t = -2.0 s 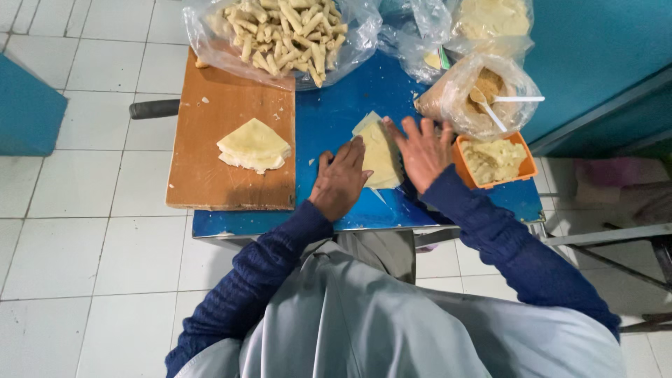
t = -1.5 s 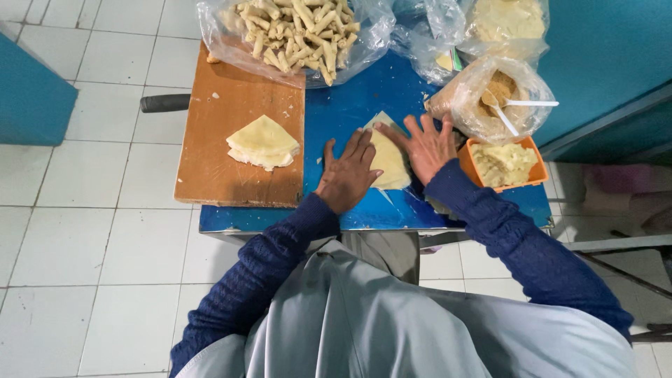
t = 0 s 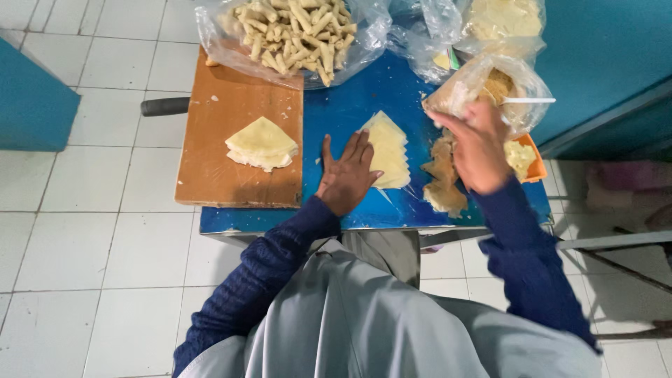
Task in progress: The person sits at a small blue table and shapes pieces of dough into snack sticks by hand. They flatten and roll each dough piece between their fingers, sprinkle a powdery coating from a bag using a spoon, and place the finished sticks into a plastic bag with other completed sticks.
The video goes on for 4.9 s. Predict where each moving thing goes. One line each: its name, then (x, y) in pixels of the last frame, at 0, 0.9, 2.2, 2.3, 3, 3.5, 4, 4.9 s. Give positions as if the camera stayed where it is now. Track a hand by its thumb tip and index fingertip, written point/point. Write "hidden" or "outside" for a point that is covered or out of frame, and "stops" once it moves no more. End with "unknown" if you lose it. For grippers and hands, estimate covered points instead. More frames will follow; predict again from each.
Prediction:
white plastic spoon: (497, 111) (497, 111) (492, 109) (494, 110) (507, 116) (405, 177) (402, 180) (452, 142)
left hand: (380, 173)/(369, 146) (358, 189)/(361, 165) (357, 188)/(357, 169) (357, 188)/(357, 169) (357, 187)/(351, 170) (363, 182)/(354, 173) (355, 179)/(353, 176) (353, 175)/(355, 172)
right hand: (464, 144)/(432, 116) (491, 214)/(505, 171) (506, 125)/(510, 120) (513, 123)/(515, 120) (530, 134)/(530, 131) (433, 188)/(432, 183) (434, 190)/(428, 181) (490, 130)/(493, 109)

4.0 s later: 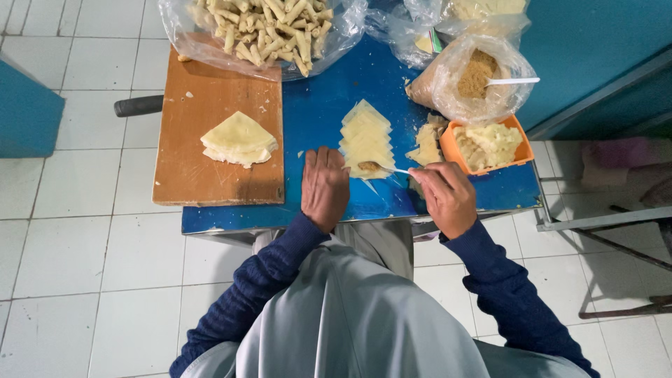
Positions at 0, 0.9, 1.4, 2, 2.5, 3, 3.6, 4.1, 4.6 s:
white plastic spoon: (388, 169) (436, 128) (467, 102) stops
thin triangular dough wrapper: (369, 161) (369, 161) (369, 163) (369, 167) (370, 162) (369, 166) (370, 164) (383, 124) hidden
left hand: (343, 170)/(340, 168) (340, 166)/(342, 163) (351, 165)/(350, 160) (368, 188)/(366, 161) (363, 159)/(362, 155) (364, 164)/(362, 161) (354, 156)/(359, 152) (363, 185)/(367, 163) (373, 192)/(377, 168)
right hand: (422, 177)/(415, 168) (475, 113)/(477, 92) (391, 168)/(397, 163) (384, 175)/(380, 165) (378, 158)/(378, 153) (372, 169)/(376, 160) (382, 172)/(375, 156) (392, 143)/(366, 107) outside

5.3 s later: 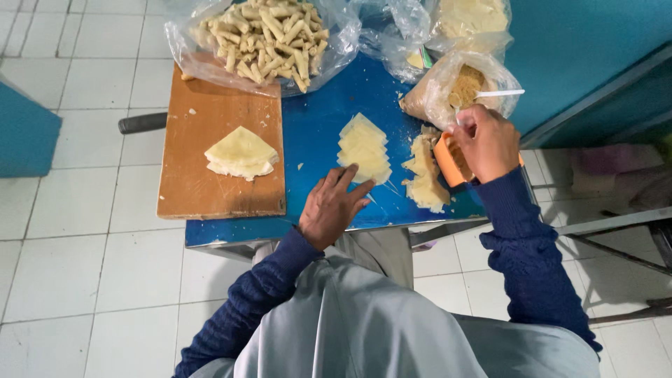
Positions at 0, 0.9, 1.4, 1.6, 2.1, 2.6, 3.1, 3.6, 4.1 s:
white plastic spoon: (458, 114) (472, 110) (418, 134) (386, 166) (384, 171) (476, 112) (467, 101) stops
left hand: (368, 204)/(373, 181) (363, 205)/(370, 182) (347, 176)/(336, 166) (347, 175)/(339, 167) (347, 176)/(350, 170) (341, 172)/(348, 162) (343, 174)/(346, 150) (347, 177)/(346, 147) (353, 177)/(350, 144)
right hand: (456, 127)/(465, 117) (498, 121)/(495, 115) (449, 150)/(442, 143) (411, 173)/(406, 166) (418, 180)/(407, 172) (500, 136)/(499, 130) (389, 172)/(393, 164) (385, 170)/(397, 171) (386, 169)/(381, 160)

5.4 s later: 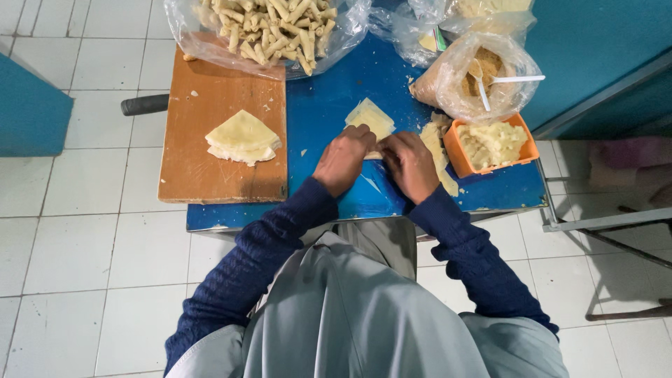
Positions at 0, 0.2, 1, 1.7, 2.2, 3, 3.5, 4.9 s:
thin triangular dough wrapper: (374, 153) (373, 155) (370, 155) (371, 155) (368, 153) (381, 165) (377, 166) (378, 180)
left hand: (362, 150)/(370, 148) (366, 154)/(368, 152) (367, 163)/(368, 152) (369, 149)/(367, 149) (356, 145)/(361, 138) (346, 144)/(357, 134) (359, 155)/(361, 146) (355, 177)/(353, 178)
right hand: (382, 153)/(382, 147) (378, 161)/(382, 152) (378, 155)/(380, 149) (378, 156)/(378, 151) (376, 155)/(379, 150) (390, 187)/(389, 178) (385, 183)/(390, 177) (389, 206)/(392, 197)

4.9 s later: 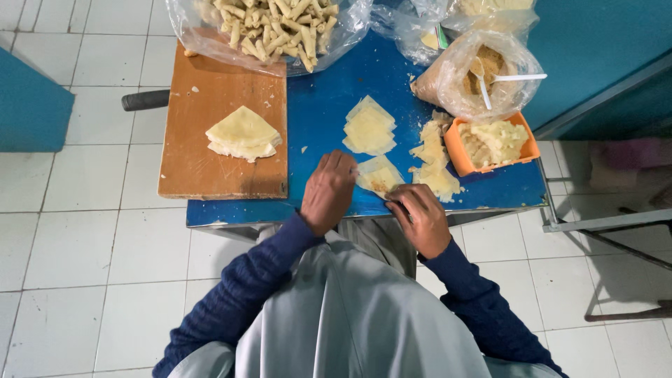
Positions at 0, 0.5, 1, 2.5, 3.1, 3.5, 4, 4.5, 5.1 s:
thin triangular dough wrapper: (378, 177) (381, 180) (381, 194) (389, 192) (388, 191) (389, 191) (390, 188) (389, 173) hidden
thin triangular dough wrapper: hidden hidden (360, 168) (339, 162) (339, 162) (339, 162) (339, 162) (339, 162) (347, 167)
left hand: (355, 175)/(353, 175) (366, 169)/(361, 162) (332, 161)/(339, 149) (381, 196)/(383, 194) (383, 199)/(379, 197) (381, 192)/(381, 188) (384, 193)/(382, 186) (329, 160)/(326, 148) (337, 152)/(335, 151)
right hand: (389, 204)/(392, 195) (394, 205)/(391, 199) (400, 212)/(395, 206) (400, 194)/(401, 189) (392, 202)/(394, 195) (399, 195)/(398, 188) (406, 201)/(396, 185) (394, 183)/(394, 157) outside

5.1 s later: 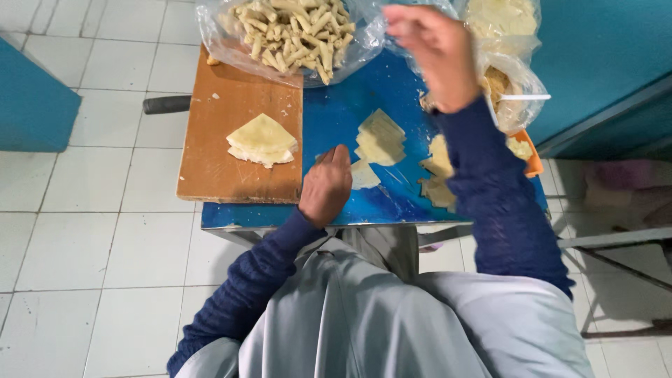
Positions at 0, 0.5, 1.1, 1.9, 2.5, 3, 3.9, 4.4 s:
white plastic spoon: (487, 106) (486, 107) (488, 108) (434, 167) (390, 197) (392, 198) (487, 109) (487, 109)
thin triangular dough wrapper: (361, 175) (389, 194) (380, 193) (373, 195) stops
left hand: (347, 162)/(345, 160) (376, 174)/(371, 174) (354, 189)/(355, 181) (351, 192)/(350, 177) (350, 194)/(348, 180) (359, 192)/(354, 180) (362, 210)/(361, 190) (364, 215)/(363, 192)
right hand: (391, 19)/outside (483, 116)/(492, 105) (494, 116)/(494, 107) (459, 189)/(449, 177) (419, 208)/(408, 199) (433, 214)/(419, 200) (390, 199)/(391, 189) (384, 208)/(374, 193)

